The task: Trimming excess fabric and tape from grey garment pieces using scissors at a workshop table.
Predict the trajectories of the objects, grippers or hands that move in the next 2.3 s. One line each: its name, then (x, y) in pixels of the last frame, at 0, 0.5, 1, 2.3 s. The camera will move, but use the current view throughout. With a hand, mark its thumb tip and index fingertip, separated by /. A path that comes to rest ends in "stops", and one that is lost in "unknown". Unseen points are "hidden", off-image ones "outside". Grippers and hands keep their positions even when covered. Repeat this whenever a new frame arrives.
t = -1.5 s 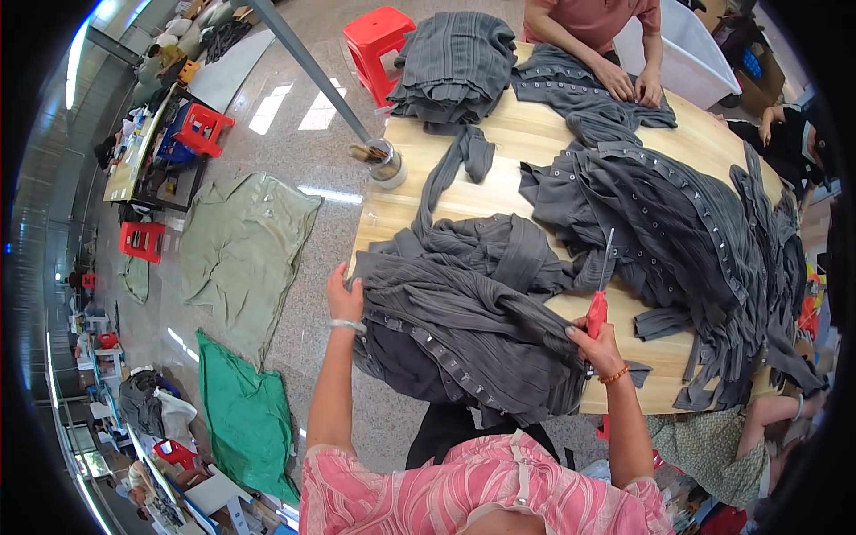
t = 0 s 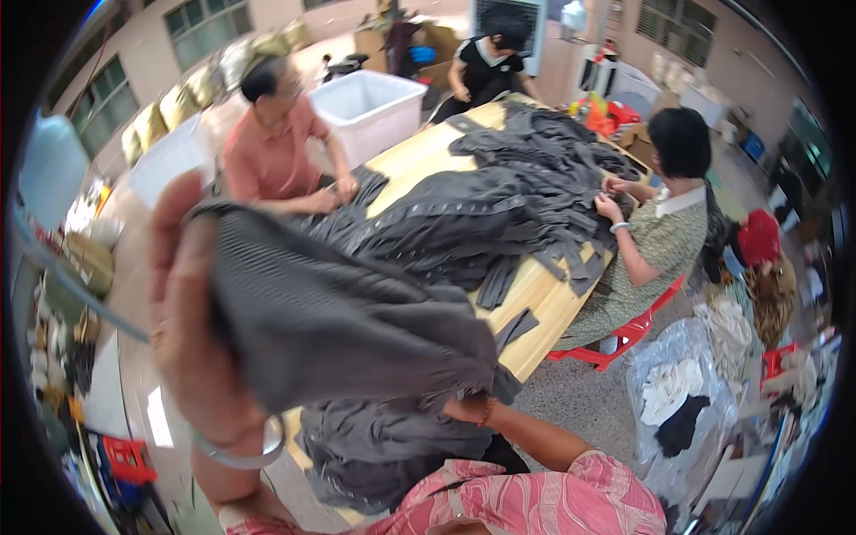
red-handled scissors: hidden (515, 139) (537, 268) (459, 366)
grey ribbed garment: (354, 321) (429, 196) (436, 231) (436, 231)
grey ribbed garment: (381, 448) (381, 448) (381, 448) (400, 420)
left hand: (195, 229)/(209, 171) (263, 162)/(266, 149) (326, 289)/(325, 284) (339, 452)/(334, 457)
right hand: (435, 400)/(432, 380) (550, 212)/(545, 197) (544, 288)/(550, 292) (475, 379)/(473, 369)

